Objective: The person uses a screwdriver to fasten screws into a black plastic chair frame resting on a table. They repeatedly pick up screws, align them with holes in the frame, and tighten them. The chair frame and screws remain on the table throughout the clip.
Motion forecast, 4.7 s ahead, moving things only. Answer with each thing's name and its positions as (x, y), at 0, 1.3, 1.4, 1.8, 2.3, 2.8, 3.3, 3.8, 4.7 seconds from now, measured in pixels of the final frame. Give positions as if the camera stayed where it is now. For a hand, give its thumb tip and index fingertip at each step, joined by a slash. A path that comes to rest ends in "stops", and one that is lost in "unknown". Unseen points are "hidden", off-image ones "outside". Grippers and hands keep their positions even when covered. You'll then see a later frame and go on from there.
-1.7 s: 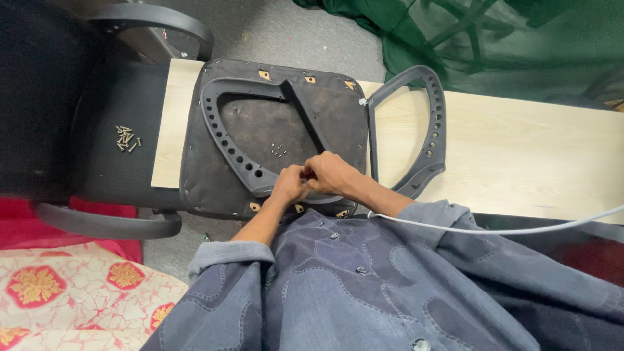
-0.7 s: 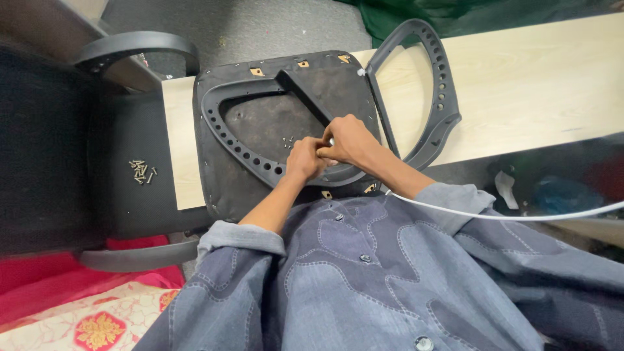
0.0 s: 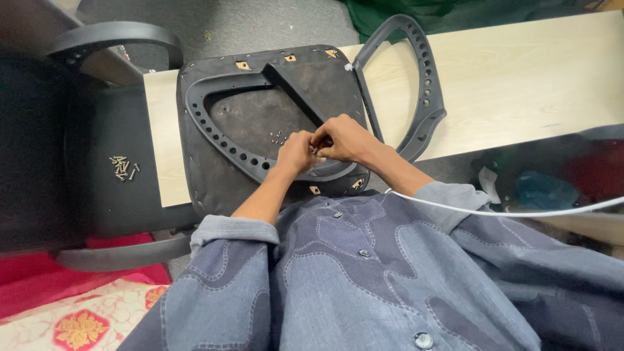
right hand: (321, 153)/(312, 142) (317, 145)/(308, 132) (320, 148)/(310, 134) (326, 151)/(308, 141) (323, 148)/(310, 137) (312, 143)/(314, 131) (318, 145)/(305, 132) (315, 141)/(313, 126) (318, 144)/(311, 130)

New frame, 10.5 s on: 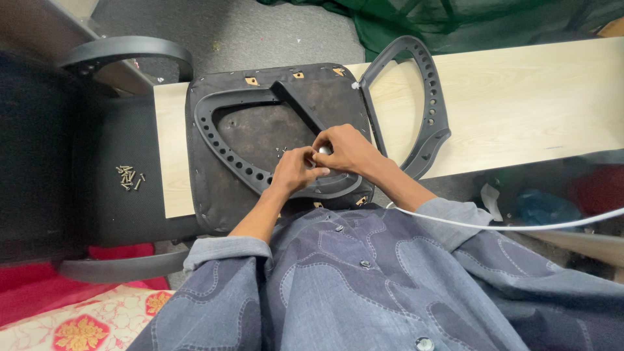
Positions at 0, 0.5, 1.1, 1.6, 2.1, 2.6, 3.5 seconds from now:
right hand: (317, 156)/(316, 148) (322, 165)/(312, 155) (321, 163)/(313, 154) (325, 166)/(315, 157) (324, 160)/(319, 148) (320, 158)/(324, 147) (325, 163)/(317, 154)

